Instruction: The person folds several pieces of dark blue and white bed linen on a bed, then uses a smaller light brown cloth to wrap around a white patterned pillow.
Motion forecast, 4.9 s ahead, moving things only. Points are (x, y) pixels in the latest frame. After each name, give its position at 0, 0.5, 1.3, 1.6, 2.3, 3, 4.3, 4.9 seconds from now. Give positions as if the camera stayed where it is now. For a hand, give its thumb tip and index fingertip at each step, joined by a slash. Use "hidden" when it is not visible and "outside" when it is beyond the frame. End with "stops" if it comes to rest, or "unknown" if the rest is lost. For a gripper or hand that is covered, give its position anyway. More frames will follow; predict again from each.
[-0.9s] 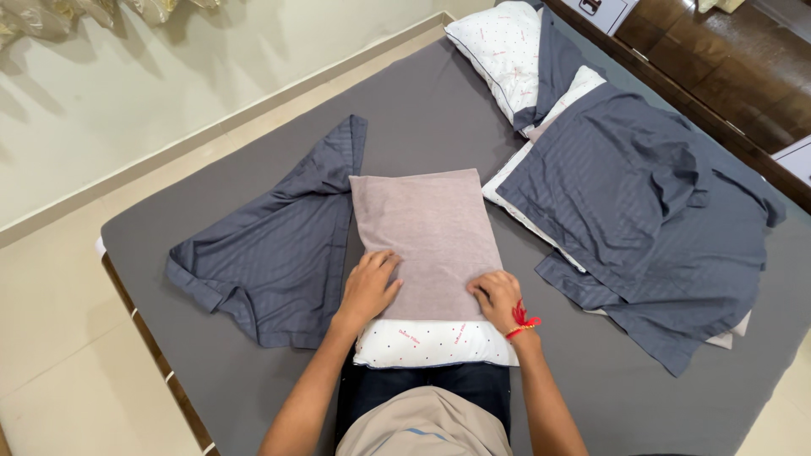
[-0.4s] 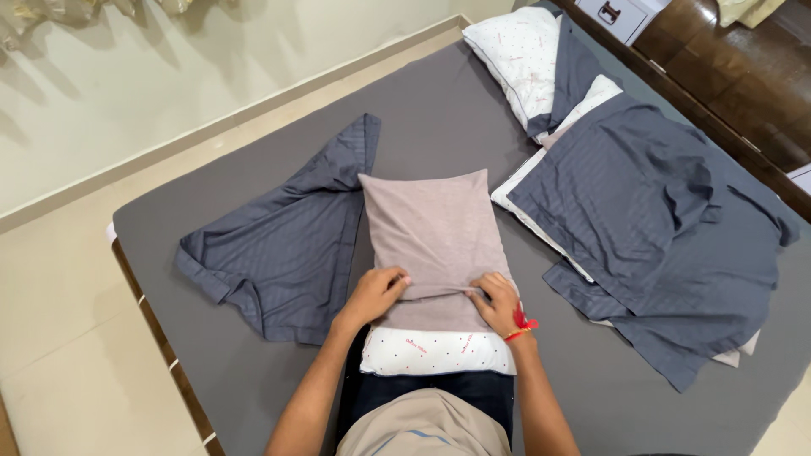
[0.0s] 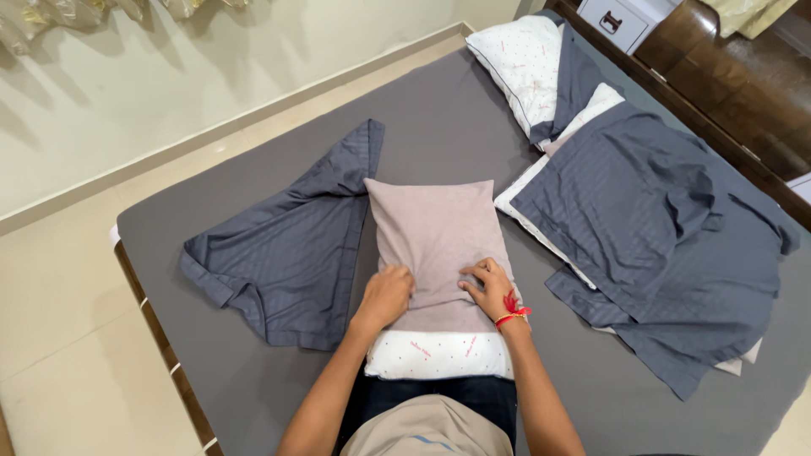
light brown pillow cover: (438, 256) (438, 259) (432, 266) (441, 268) (444, 277) (452, 286) (442, 174) (426, 243)
white patterned pillow: (440, 352) (440, 362) (448, 366) (443, 376) (447, 378) (443, 386) (413, 296) (433, 335)
left hand: (407, 288)/(409, 291) (398, 284)/(394, 283) (387, 289)/(387, 287) (426, 274)/(418, 262) (453, 273)/(447, 248) (413, 282)/(416, 268) (398, 190)/(399, 177) (383, 247)/(375, 227)
right hand: (459, 284)/(463, 273) (470, 280)/(469, 283) (460, 279)/(463, 276) (459, 285)/(460, 286) (498, 297)/(503, 282) (511, 300)/(511, 303) (476, 254)/(484, 234) (472, 268)/(473, 265)

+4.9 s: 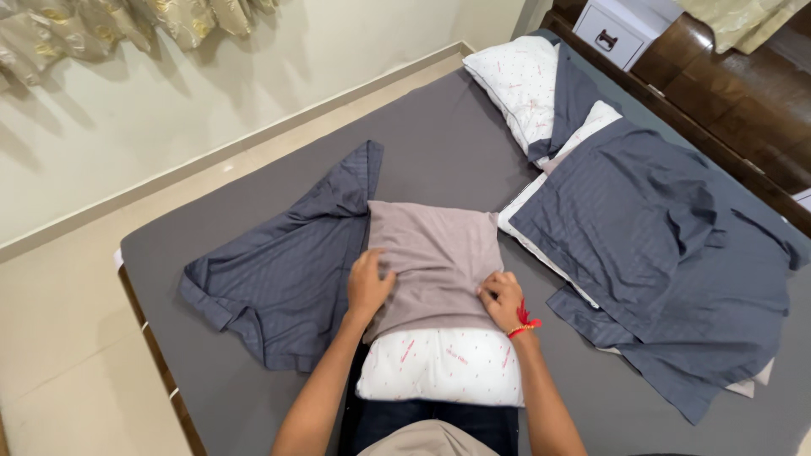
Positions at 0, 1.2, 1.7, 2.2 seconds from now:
white patterned pillow: (441, 362) (439, 372) (445, 374) (438, 380)
left hand: (390, 273)/(383, 253) (417, 300)/(413, 301) (397, 299)/(392, 295) (398, 307)/(396, 299)
right hand: (479, 294)/(481, 291) (470, 289)/(482, 297) (442, 294)/(448, 294) (440, 296)/(439, 295)

